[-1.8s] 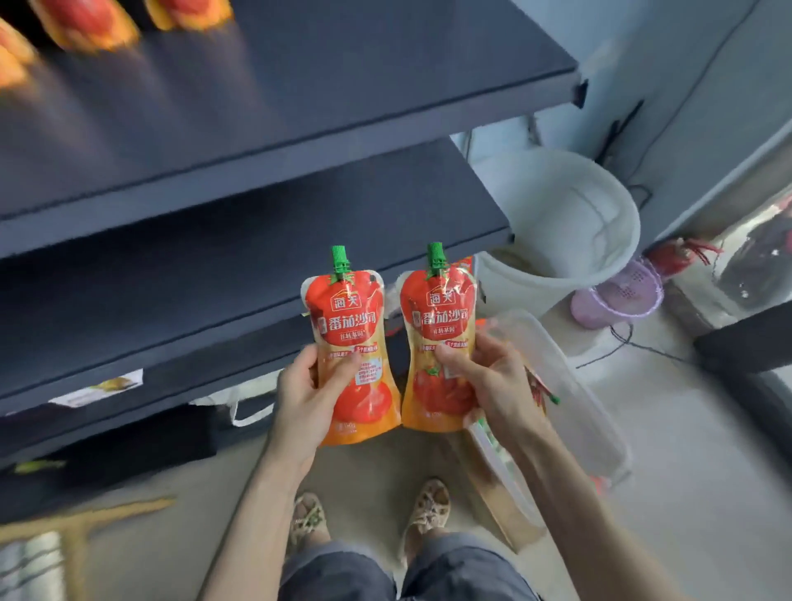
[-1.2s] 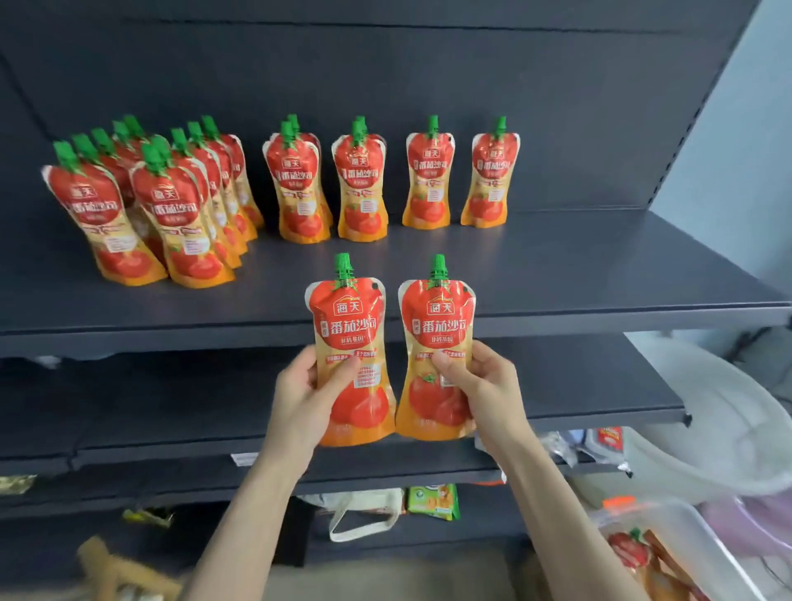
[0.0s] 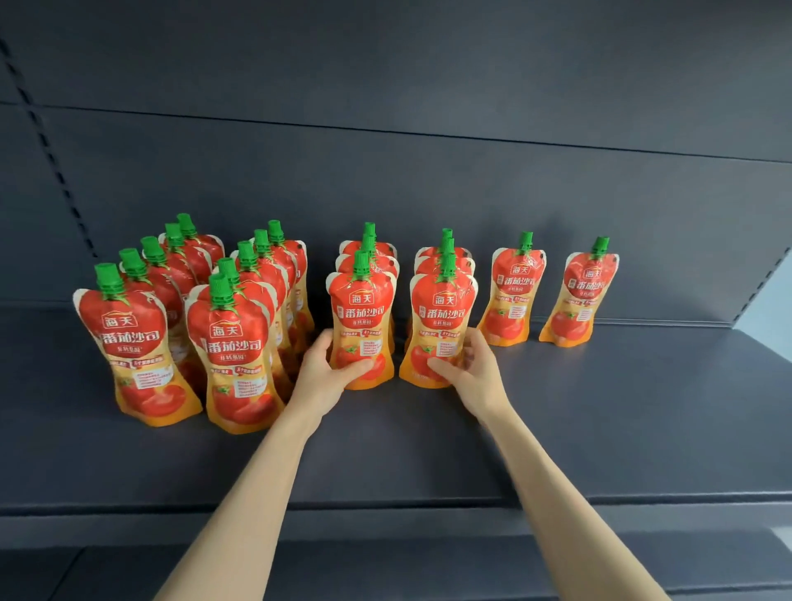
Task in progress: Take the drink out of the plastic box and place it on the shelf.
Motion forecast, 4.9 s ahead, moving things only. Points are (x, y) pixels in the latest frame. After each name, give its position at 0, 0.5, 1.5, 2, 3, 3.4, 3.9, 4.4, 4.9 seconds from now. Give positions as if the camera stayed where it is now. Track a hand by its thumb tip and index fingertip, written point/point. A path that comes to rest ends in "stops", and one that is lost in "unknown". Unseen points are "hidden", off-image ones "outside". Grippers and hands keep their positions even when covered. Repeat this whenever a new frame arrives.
red and orange spouted pouch: (361, 326) (365, 323) (365, 293) stops
red and orange spouted pouch: (439, 327) (440, 324) (443, 297) stops
left hand: (375, 356)/(356, 328) (373, 355)/(350, 330) (588, 535)/(596, 496) outside outside outside outside outside outside
right hand: (429, 355)/(445, 333) (433, 357)/(453, 334) (687, 576)/(679, 546) outside outside outside outside outside outside

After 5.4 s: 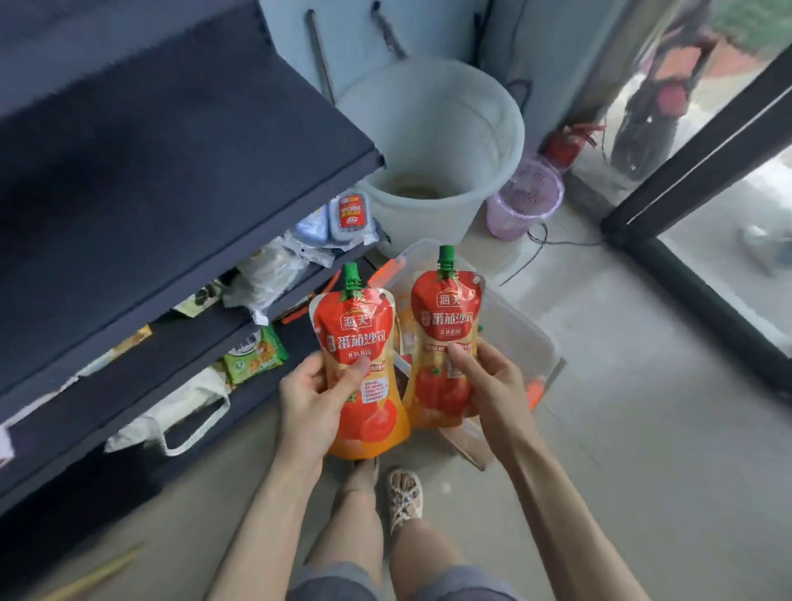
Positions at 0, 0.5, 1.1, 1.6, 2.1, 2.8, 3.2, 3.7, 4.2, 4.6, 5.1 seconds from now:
red and orange spouted pouch: (361, 369) outside hidden hidden hidden hidden hidden hidden hidden hidden hidden
red and orange spouted pouch: (443, 347) outside hidden hidden hidden hidden hidden hidden hidden hidden hidden
left hand: (370, 361)/(364, 348) outside unknown
right hand: (448, 348)/(440, 344) outside unknown

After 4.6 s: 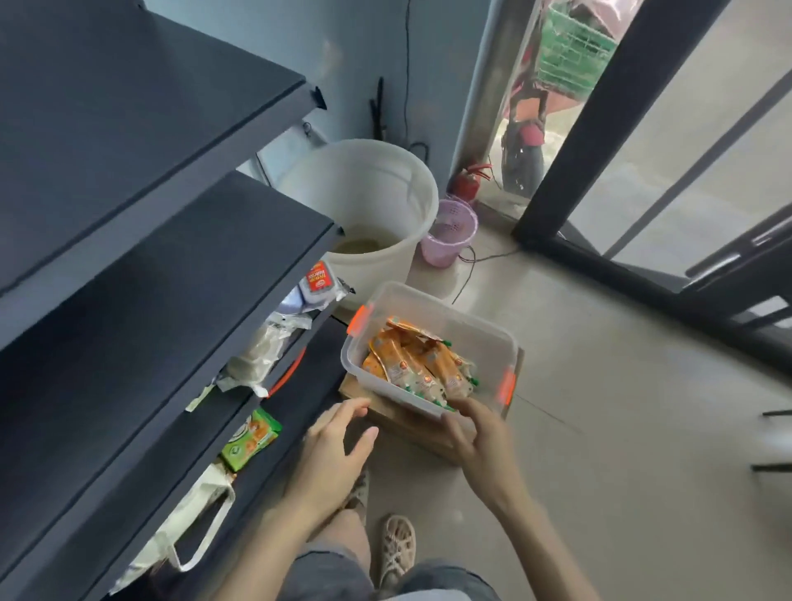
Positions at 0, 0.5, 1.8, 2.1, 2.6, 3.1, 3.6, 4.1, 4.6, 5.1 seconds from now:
red and orange spouted pouch: (391, 359) (391, 359) (403, 364) (407, 371) (412, 370) (401, 365) (393, 368) (395, 361) (393, 318) (372, 358)
red and orange spouted pouch: (445, 369) (445, 369) (442, 362) (449, 368) (450, 377) (452, 374) (422, 375) (430, 367) (431, 333) (424, 341)
left hand: (373, 426)/(375, 400) (400, 334)/(402, 325) (407, 349)/(379, 346) (399, 355)/(380, 351) (408, 369)/(399, 364) (402, 369)/(397, 368) (404, 372)/(396, 366) (403, 355)/(401, 352) (393, 308)/(397, 305) (355, 354)/(378, 342)
right hand: (444, 414)/(441, 403) (445, 336)/(444, 338) (436, 362)/(446, 364) (446, 363)/(449, 369) (447, 367)/(460, 374) (456, 372)/(461, 371) (424, 376)/(443, 375) (433, 366)/(436, 373) (428, 348)/(431, 343) (433, 325)/(411, 336)

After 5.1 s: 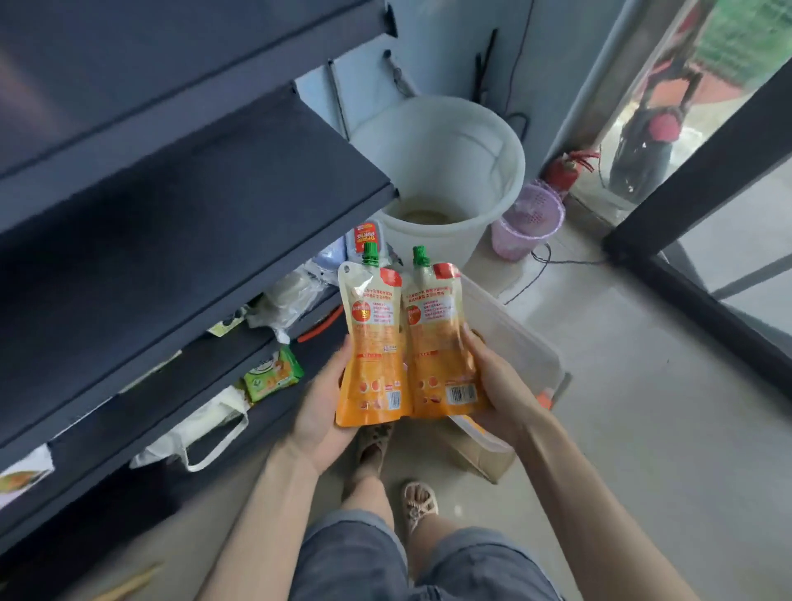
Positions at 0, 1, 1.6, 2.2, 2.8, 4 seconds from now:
red and orange spouted pouch: (374, 344) outside outside outside outside outside
red and orange spouted pouch: (439, 342) outside outside outside outside outside
left hand: (354, 335)/(387, 328) outside outside outside outside outside
right hand: (454, 327)/(429, 331) outside outside outside outside outside

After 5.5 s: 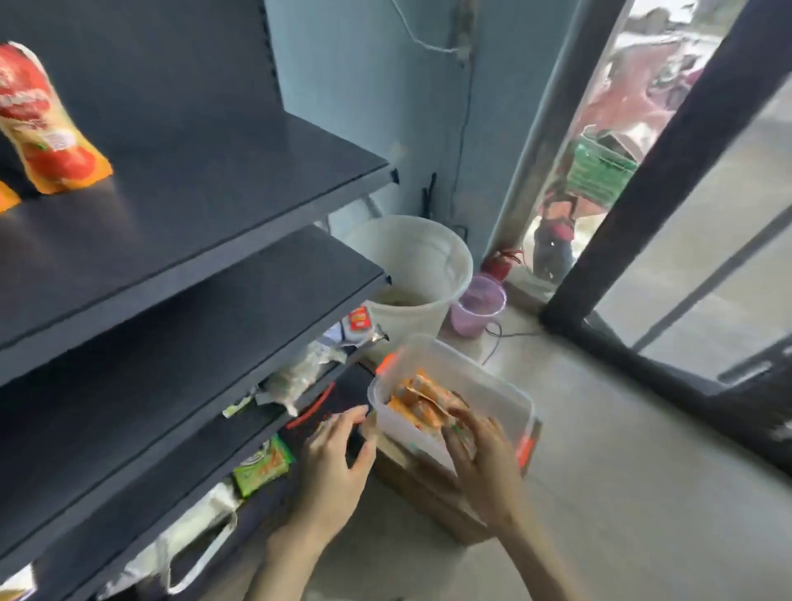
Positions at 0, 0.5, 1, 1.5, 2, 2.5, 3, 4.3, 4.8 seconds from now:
red and orange spouted pouch: hidden (437, 391) (437, 391) (439, 394) (435, 395) (446, 372) (378, 353) outside outside
red and orange spouted pouch: hidden (472, 426) (472, 426) (472, 426) (470, 423) (475, 403) (419, 343) (36, 222) (36, 165)
left hand: (372, 440)/(369, 411) (444, 382)/(445, 368) (443, 385)/(444, 381) (437, 396)/(438, 382) (439, 402)/(428, 390) (454, 367)/(448, 370) (384, 339)/(372, 351) outside outside
right hand: (442, 425)/(438, 408) (497, 390)/(496, 388) (477, 402)/(477, 404) (470, 421)/(480, 417) (469, 422)/(476, 424) (469, 394)/(470, 394) (443, 347)/(427, 335) outside/(5, 189) outside/(14, 135)

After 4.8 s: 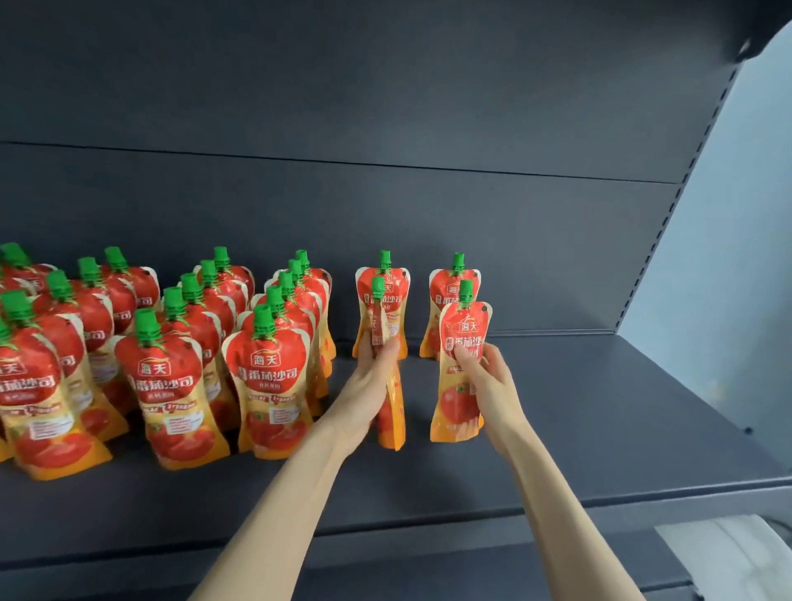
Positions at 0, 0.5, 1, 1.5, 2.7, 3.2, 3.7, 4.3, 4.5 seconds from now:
red and orange spouted pouch: (385, 374) (387, 335) (385, 331) (384, 328) (387, 325) (387, 325) hidden hidden hidden
red and orange spouted pouch: (460, 371) (456, 341) (451, 333) (453, 327) (459, 325) (459, 325) hidden hidden hidden
left hand: (400, 335)/(389, 320) (406, 342)/(372, 318) (396, 353)/(367, 339) (396, 351)/(362, 336) (416, 372)/(392, 350) outside outside outside outside
right hand: (456, 343)/(456, 341) (447, 330)/(455, 322) (438, 363)/(458, 341) (444, 355)/(466, 329) (485, 368)/(492, 352) outside outside outside outside

